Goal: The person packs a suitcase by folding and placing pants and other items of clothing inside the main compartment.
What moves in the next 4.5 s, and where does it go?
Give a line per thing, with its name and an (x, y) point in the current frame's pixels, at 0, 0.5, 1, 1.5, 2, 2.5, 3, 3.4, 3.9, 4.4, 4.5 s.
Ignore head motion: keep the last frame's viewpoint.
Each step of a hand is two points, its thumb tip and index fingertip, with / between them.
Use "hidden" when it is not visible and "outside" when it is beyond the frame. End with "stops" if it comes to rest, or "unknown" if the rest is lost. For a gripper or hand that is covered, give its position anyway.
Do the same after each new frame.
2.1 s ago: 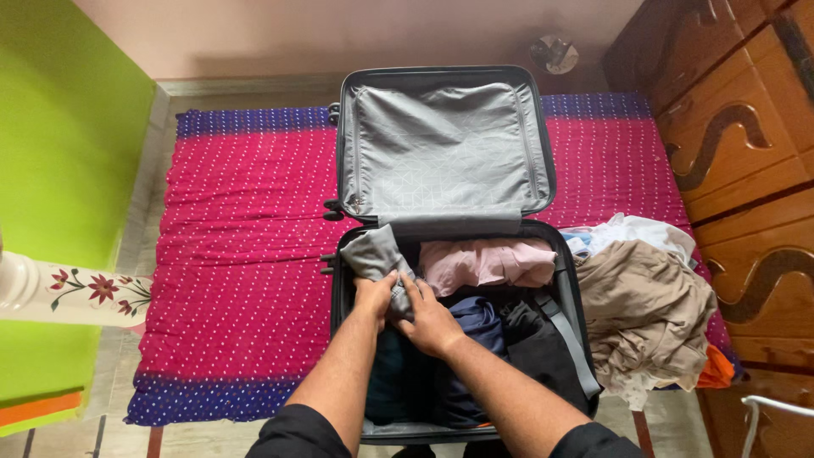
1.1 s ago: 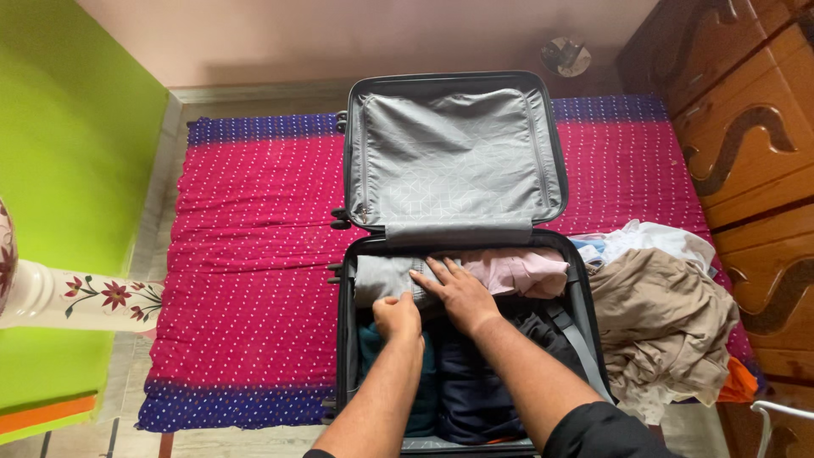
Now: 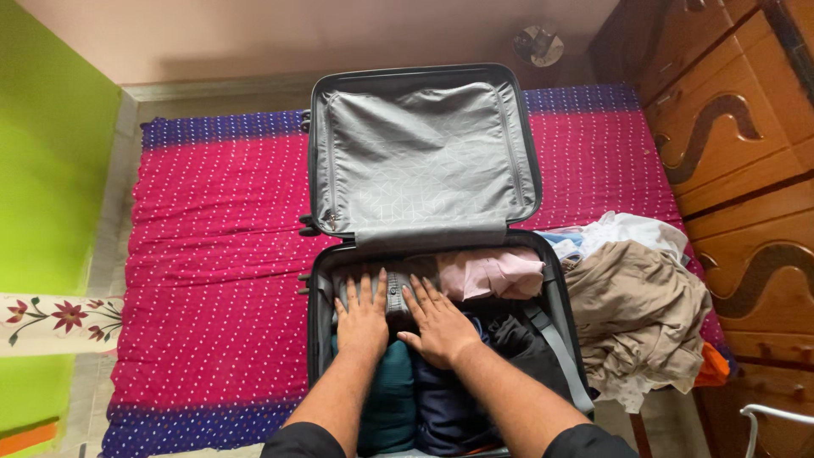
gray buttoned sweater: (390, 289) (389, 290) (393, 287) (382, 290) (375, 296) stops
left hand: (381, 314)/(382, 269) (379, 317)/(380, 272) (376, 310)/(385, 273) (389, 323)/(369, 280) (394, 324)/(368, 279) (438, 321)/(407, 264) (499, 322)/(477, 259) (559, 340)/(546, 273) (624, 362)/(619, 291) (672, 377)/(674, 311) (670, 374)/(680, 313)
right hand: (398, 335)/(406, 286) (403, 338)/(407, 291) (404, 345)/(411, 301) (405, 347)/(406, 301) (409, 327)/(422, 281) (442, 310)/(462, 266) (502, 313)/(532, 272) (563, 330)/(602, 295) (621, 346)/(665, 318) (662, 365)/(708, 340) (666, 365)/(712, 344)

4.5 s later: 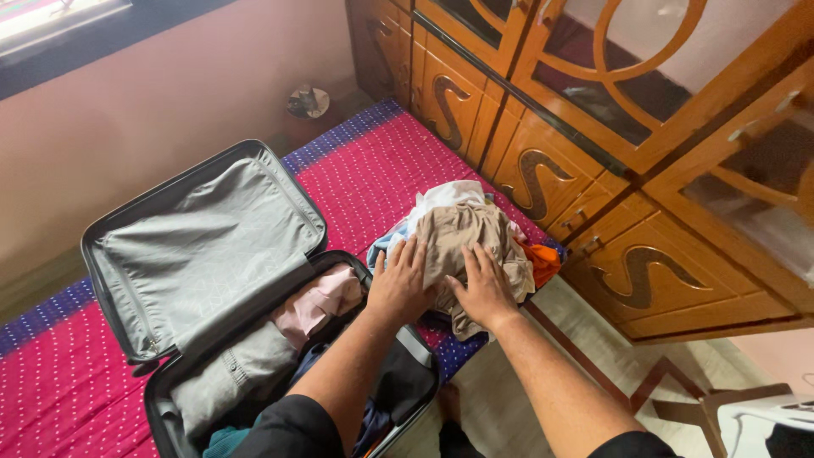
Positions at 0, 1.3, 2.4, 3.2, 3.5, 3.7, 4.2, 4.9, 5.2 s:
beige pants: (468, 249) (468, 249) (464, 249) (465, 248) (462, 245) (464, 241) (451, 276) (457, 267) (456, 262)
left hand: (440, 286)/(421, 240) (437, 283)/(429, 242) (437, 279)/(427, 259) (440, 281)/(427, 256) (438, 282)/(424, 254) (436, 283)/(414, 255) (418, 270)/(423, 259) (407, 241)/(418, 226) (416, 244)/(395, 201)
right hand: (449, 279)/(468, 245) (465, 275)/(481, 247) (464, 277)/(471, 255) (455, 261)/(458, 260) (438, 254)/(438, 248) (434, 247)/(430, 239) (459, 227)/(452, 209) (451, 318)/(444, 295) (460, 296)/(453, 287)

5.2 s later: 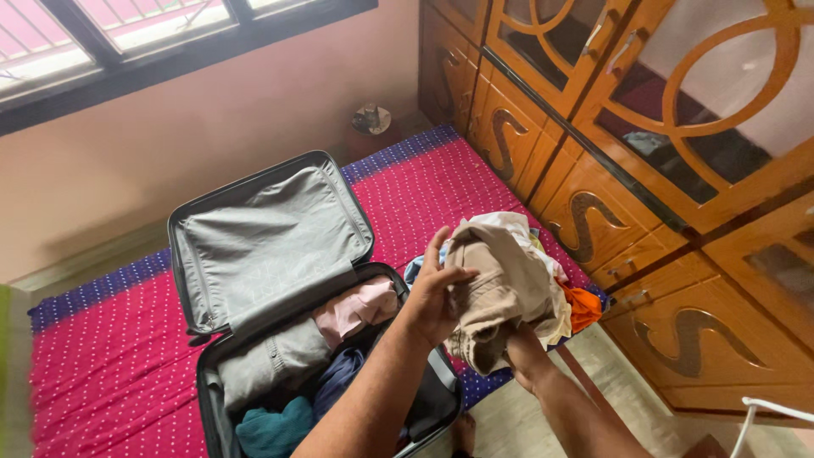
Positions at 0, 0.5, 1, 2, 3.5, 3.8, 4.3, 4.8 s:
beige pants: (496, 290) (434, 290) (404, 317) (278, 321) (332, 347) (323, 348) (341, 331) (327, 338)
left hand: (469, 271)/(453, 229) (353, 251)/(365, 238) (314, 359)/(311, 336) (89, 377)/(73, 336) (196, 433)/(189, 416) (169, 427)/(163, 419) (238, 437)/(291, 406) (240, 399)/(234, 352)
right hand: (497, 324)/(490, 314) (510, 287)/(489, 275) (455, 271)/(442, 250) (373, 213)/(367, 203) (398, 279)/(394, 255) (421, 260)/(414, 256) (364, 244)/(350, 226) (351, 256)/(338, 245)

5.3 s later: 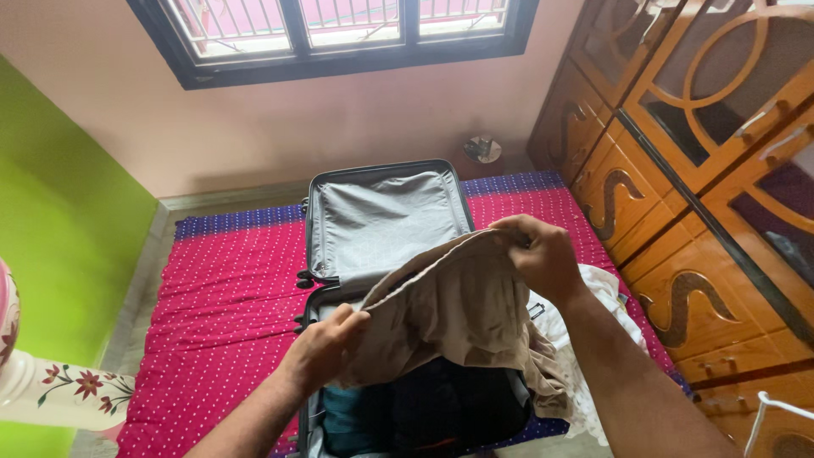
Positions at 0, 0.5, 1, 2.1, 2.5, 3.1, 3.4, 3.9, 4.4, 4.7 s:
beige pants: (448, 309) (436, 325) (424, 325) (440, 322) (438, 316) (457, 317) (477, 309) (440, 311) (427, 311) (440, 308)
left hand: (349, 344)/(364, 320) (330, 298)/(327, 285) (365, 308)/(355, 287) (397, 284)/(410, 290) (389, 288)/(388, 283) (367, 331)/(371, 305) (388, 384)/(409, 375) (392, 338)/(378, 271) (387, 293)/(372, 275) (392, 308)/(349, 271)
right hand: (501, 238)/(495, 226) (488, 292)/(473, 282) (438, 378)/(427, 370) (411, 305)/(409, 285) (408, 329)/(407, 288) (496, 252)/(490, 245) (511, 239)/(510, 230) (473, 255)/(465, 240) (433, 306)/(436, 290) (414, 323)/(409, 304)

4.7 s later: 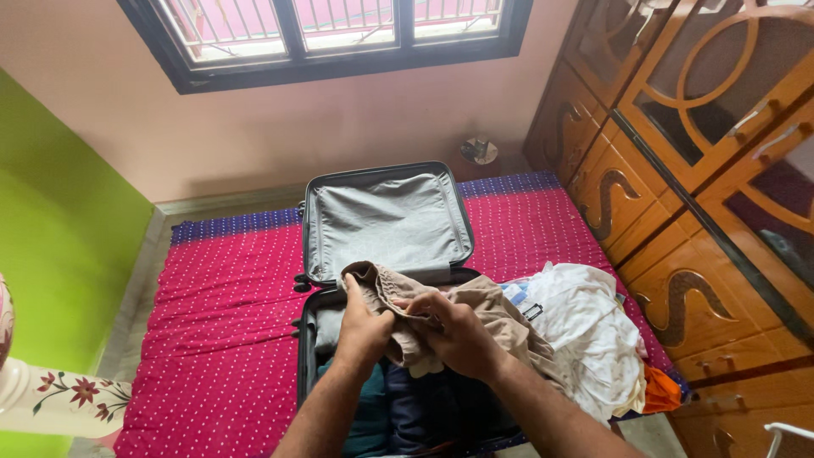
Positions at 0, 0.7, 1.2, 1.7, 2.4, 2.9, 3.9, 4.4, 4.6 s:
beige pants: (439, 312) (431, 276) (450, 218) (368, 223) (331, 295) (353, 291) (338, 297) (361, 263) (367, 254)
left hand: (391, 312)/(347, 275) (389, 240)/(361, 205) (393, 170)/(346, 125) (284, 171)/(267, 131) (204, 289)/(206, 230) (193, 285)/(182, 252) (182, 283)/(187, 252) (210, 293)/(215, 267) (193, 293)/(202, 258)
right hand: (412, 327)/(408, 308) (465, 313)/(479, 305) (482, 311)/(504, 279) (471, 312)/(472, 299) (445, 315)/(439, 305) (488, 246)/(491, 238) (453, 334)/(437, 313) (533, 208)/(524, 192) (538, 206)/(544, 193)

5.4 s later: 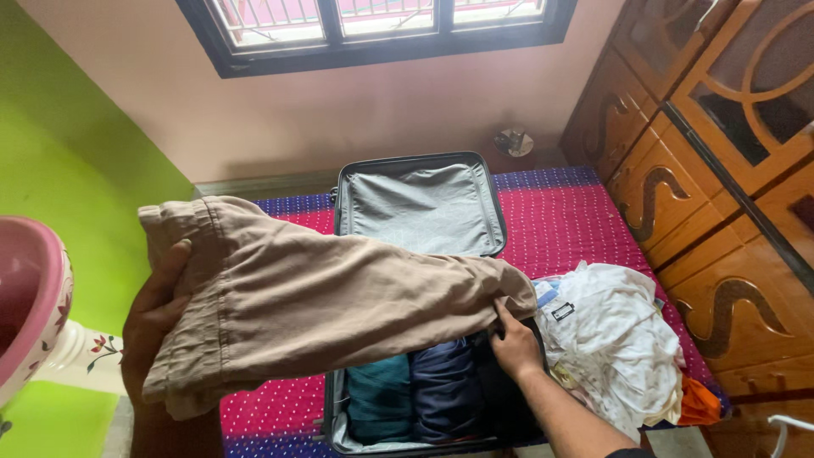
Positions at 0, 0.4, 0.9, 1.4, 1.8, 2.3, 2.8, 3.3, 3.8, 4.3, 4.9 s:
beige pants: (331, 300) (296, 296) (277, 299) (357, 295) (445, 329) (463, 325) (459, 334) (351, 304) (366, 354) (407, 344) (431, 336)
left hand: (176, 296)/(184, 251) (111, 279)/(116, 227) (84, 295)/(89, 247) (178, 324)/(179, 275) (319, 334)/(326, 306) (330, 351)/(337, 313) (328, 366)/(327, 332) (192, 327)/(173, 290) (208, 324)/(188, 285) (324, 306)/(313, 261) (396, 358)/(399, 338)
right hand: (493, 330)/(498, 297) (516, 307)/(518, 279) (493, 319)/(489, 301) (592, 251)/(590, 238) (621, 274)/(611, 255) (659, 309)/(646, 287) (633, 287)/(630, 271) (539, 290)/(533, 266) (496, 354)/(490, 332) (532, 315)/(520, 297) (534, 311)/(524, 290)

